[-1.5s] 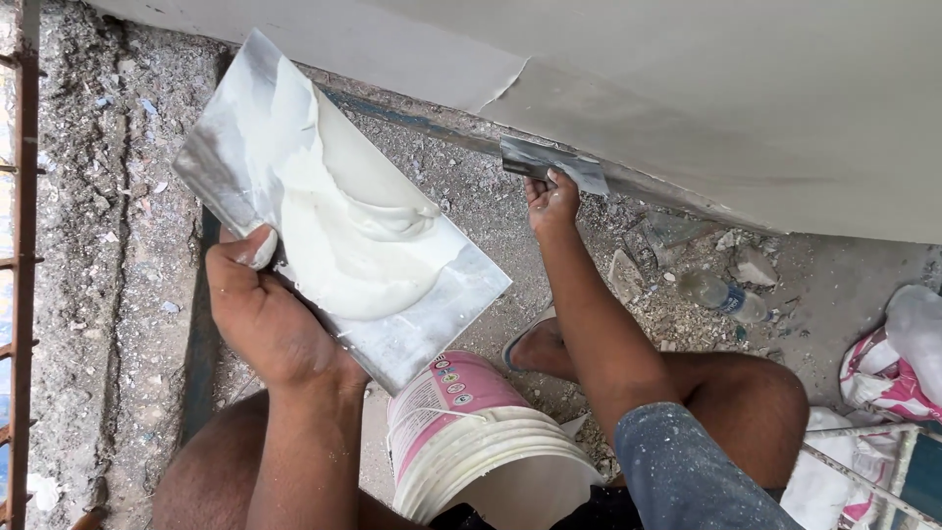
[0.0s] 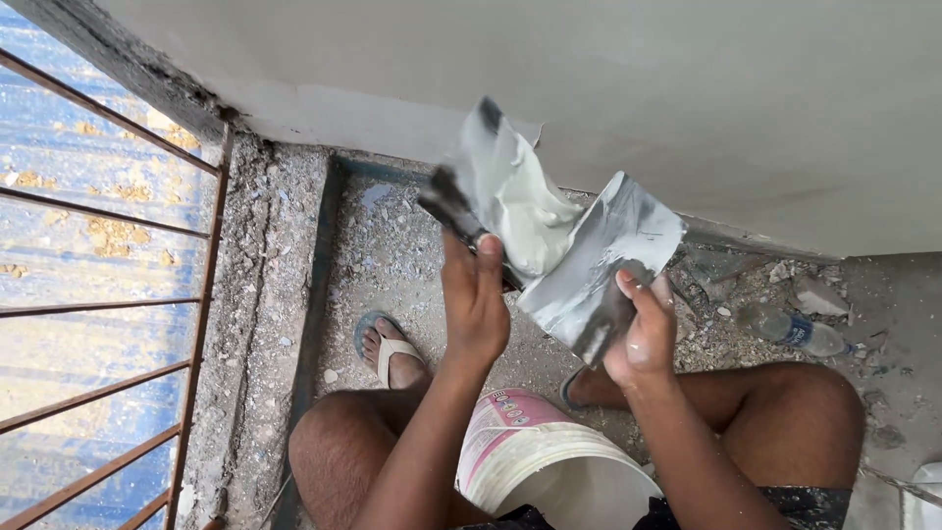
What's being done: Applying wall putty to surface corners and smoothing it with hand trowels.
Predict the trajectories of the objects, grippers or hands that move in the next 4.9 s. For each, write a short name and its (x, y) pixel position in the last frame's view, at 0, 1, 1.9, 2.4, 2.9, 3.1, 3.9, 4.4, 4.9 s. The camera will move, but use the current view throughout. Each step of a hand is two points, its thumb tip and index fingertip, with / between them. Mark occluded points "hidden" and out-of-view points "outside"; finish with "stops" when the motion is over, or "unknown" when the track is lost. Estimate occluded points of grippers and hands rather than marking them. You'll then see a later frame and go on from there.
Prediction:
large steel putty blade: (497, 191) (565, 307) (576, 275) (394, 216) (418, 213) (427, 206) (440, 214) (520, 277) (515, 248)
small steel putty blade: (603, 268) (636, 301) (721, 253) (576, 217) (544, 172) (552, 169) (621, 146) (594, 322) (624, 283)
left hand: (495, 232)/(481, 199) (516, 280)/(540, 266) (519, 290)/(576, 250) (369, 227)/(371, 201) (386, 220)/(397, 209) (393, 213)/(400, 197) (401, 223)/(409, 204) (472, 266)/(504, 257) (492, 283)/(502, 268)
right hand: (624, 275)/(630, 260) (634, 294)/(643, 277) (752, 268)/(733, 249) (576, 224)/(573, 225) (538, 176)/(544, 178) (539, 170)/(549, 166) (608, 163)/(619, 156) (581, 309)/(583, 288) (660, 272)/(641, 261)

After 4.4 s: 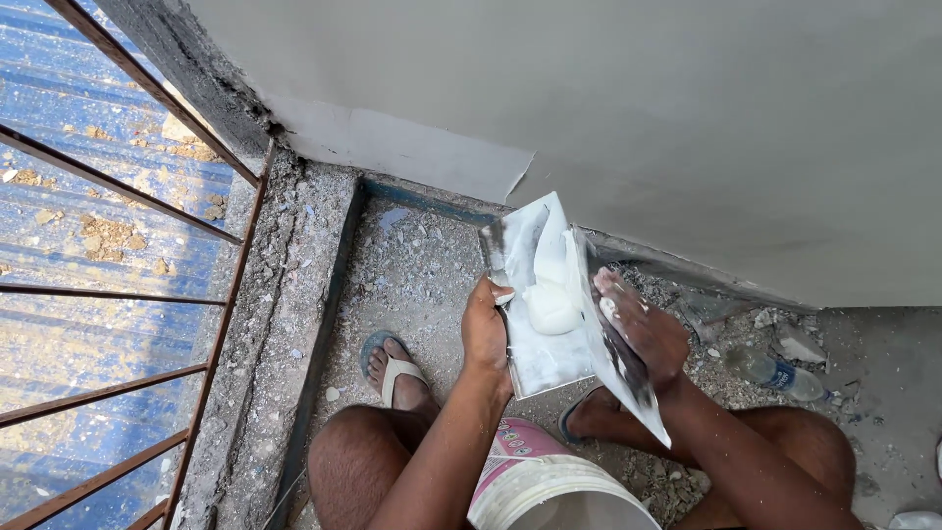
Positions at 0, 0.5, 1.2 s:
large steel putty blade: (542, 297) (546, 268) (359, 264)
small steel putty blade: (618, 342) (638, 308) (557, 247)
left hand: (498, 284)/(525, 277) (522, 300)/(533, 286) (325, 279)/(330, 248)
right hand: (606, 329)/(609, 309) (672, 299)/(654, 288) (554, 253)/(553, 251)

